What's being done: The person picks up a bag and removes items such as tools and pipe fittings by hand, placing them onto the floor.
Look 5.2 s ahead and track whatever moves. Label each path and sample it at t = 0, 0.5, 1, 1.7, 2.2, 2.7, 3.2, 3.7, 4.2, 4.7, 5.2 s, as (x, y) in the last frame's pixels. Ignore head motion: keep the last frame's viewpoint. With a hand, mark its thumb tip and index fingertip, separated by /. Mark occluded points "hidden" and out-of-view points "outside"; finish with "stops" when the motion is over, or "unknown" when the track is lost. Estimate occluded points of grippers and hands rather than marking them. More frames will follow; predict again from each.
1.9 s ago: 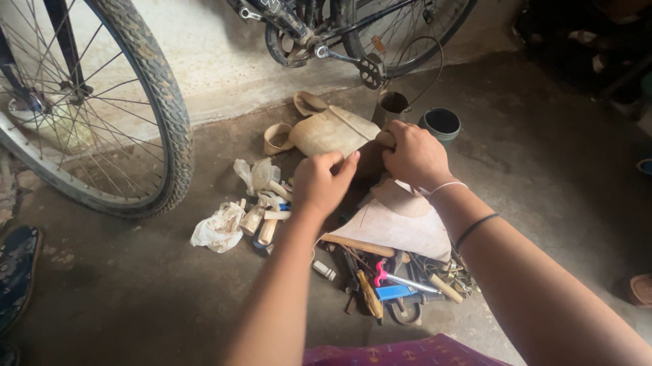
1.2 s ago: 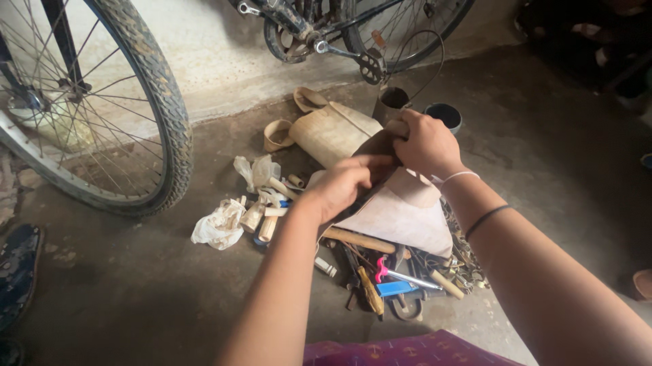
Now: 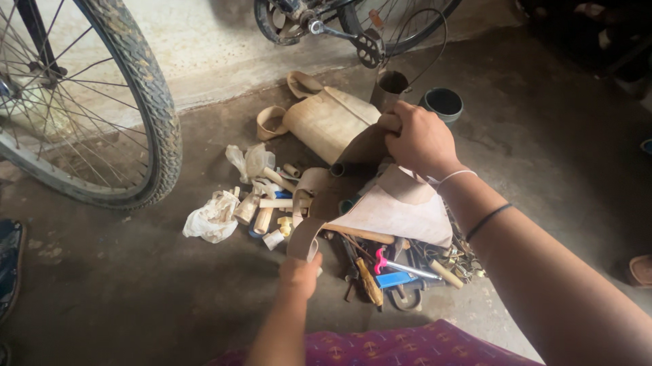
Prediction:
small white ribbed pipe fitting: (317, 268) (328, 239) (352, 174) hidden hidden hidden hidden hidden hidden hidden hidden
white hexagonal pipe adapter: (273, 239) (273, 239) (273, 239) (273, 239) (273, 239) (275, 239) (276, 251) (258, 226) (278, 164) (339, 181) (354, 169)
blue tape roll: (254, 233) hidden hidden hidden hidden hidden (268, 242) (270, 242) (279, 183) hidden hidden
left hand: (320, 259)/(311, 251) (261, 191)/(251, 196) (353, 169)/(350, 163) (342, 137)/(352, 122) (262, 200)/(254, 189) (279, 251)/(275, 229) (281, 249)/(266, 248) (246, 224)/(263, 228) (266, 148)/(276, 156) (342, 162)/(347, 173) (350, 156)/(344, 168)

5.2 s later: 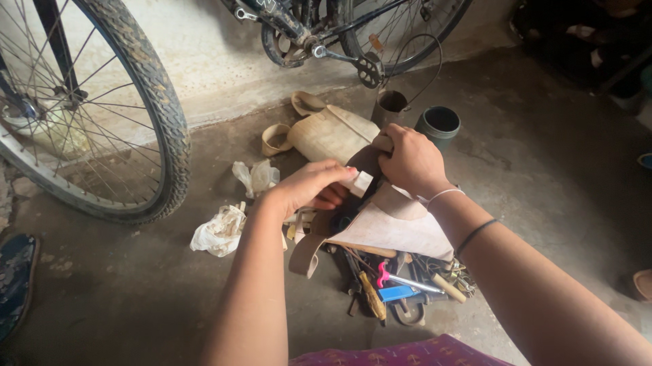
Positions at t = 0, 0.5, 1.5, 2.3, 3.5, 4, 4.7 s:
pale pink cloth bag with straps: (389, 213) (392, 215) (381, 208) (419, 182) (404, 205) stops
white plastic pipe piece: (278, 216) (278, 216) (278, 216) (278, 216) (278, 216) (299, 213) (291, 194)
left hand: (353, 171)/(348, 182) (373, 189)/(363, 176) (292, 206)/(285, 200) (365, 164)/(381, 174) (305, 206)/(303, 206) (282, 233)/(272, 209) (268, 197)/(264, 220)
right hand: (384, 156)/(383, 138) (383, 155)/(382, 137) (397, 157)/(383, 137) (470, 116)/(440, 98) (425, 190)/(414, 150) (422, 192)/(410, 150) (417, 190)/(410, 151)

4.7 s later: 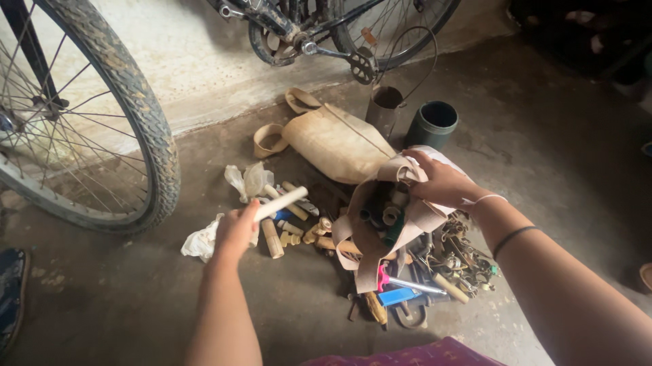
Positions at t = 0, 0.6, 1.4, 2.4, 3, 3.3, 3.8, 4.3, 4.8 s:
white plastic pipe piece: (278, 204) (348, 212) (381, 200) hidden hidden (376, 194) (377, 196) (378, 200) (364, 192)
left hand: (258, 204)/(257, 227) (326, 200)/(322, 227) (400, 204)/(374, 195) (371, 209)/(360, 194) (359, 189)/(356, 193) (372, 202)/(371, 200) (374, 197)/(370, 196) (374, 211)/(365, 200) (358, 206)/(357, 199)
right hand: (412, 193)/(403, 152) (408, 192)/(402, 152) (409, 193)/(402, 151) (403, 196)/(398, 152) (406, 198)/(398, 154) (404, 197)/(398, 154) (403, 198)/(397, 154) (401, 199)/(397, 154) (398, 200)/(395, 153)

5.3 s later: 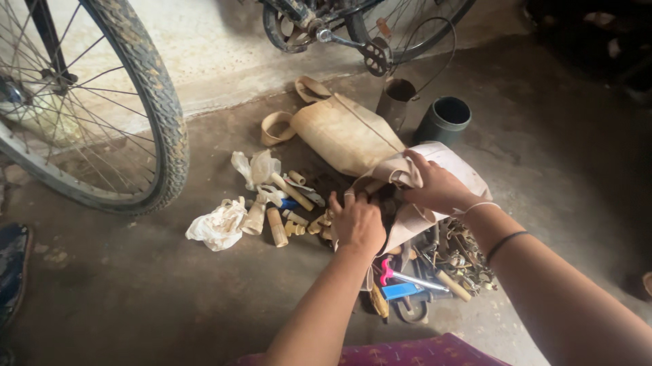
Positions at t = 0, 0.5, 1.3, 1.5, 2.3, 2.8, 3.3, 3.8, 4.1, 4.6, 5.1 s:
short tan pipe piece: (276, 227) (282, 228) (290, 230) (327, 204) (378, 194) (377, 193) (383, 197) (388, 198) (387, 199) (384, 201) (382, 202)
left hand: (374, 213)/(370, 206) (298, 223)/(284, 202) (280, 239)/(275, 237) (315, 210)/(310, 211) (368, 206)/(366, 197) (368, 200)/(370, 190) (378, 202)/(378, 188) (385, 200)/(388, 195) (389, 212)/(391, 204) (396, 213)/(397, 211) (337, 184)/(337, 177)
right hand: (404, 197)/(405, 151) (401, 197)/(404, 151) (401, 197)/(406, 149) (401, 197)/(405, 149) (402, 199)/(405, 151) (404, 199)/(406, 151) (414, 178)/(393, 150) (409, 181)/(388, 157) (408, 180)/(386, 156) (403, 181)/(384, 157) (398, 185)/(387, 155)

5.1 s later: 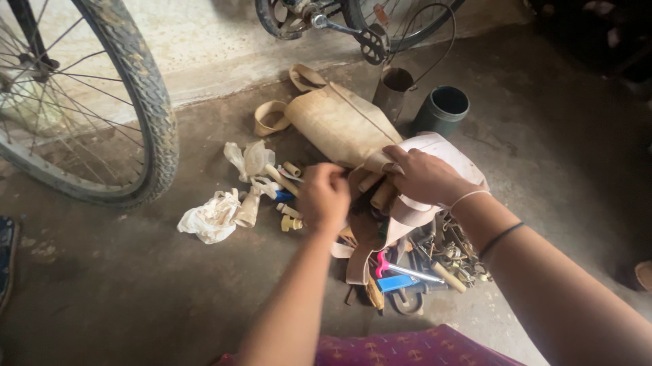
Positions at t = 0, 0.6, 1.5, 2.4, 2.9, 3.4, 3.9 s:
pale pink cloth bag with straps: (407, 193) (402, 190) (402, 194) (406, 196) (407, 196) (411, 180) (415, 182)
crumpled white plastic bag: (209, 217) (211, 220) (249, 260) (359, 182) (373, 189) hidden hidden
left hand: (336, 176)/(337, 169) (268, 224)/(240, 201) (256, 256)/(252, 249) (365, 186)/(337, 170) (386, 211)/(384, 196) (387, 191)/(383, 184) (384, 184)/(389, 172)
right hand: (399, 178)/(388, 147) (388, 179)/(382, 147) (393, 185)/(383, 148) (393, 186)/(384, 150) (394, 186)/(385, 152) (402, 192)/(384, 156) (396, 191)/(384, 156)

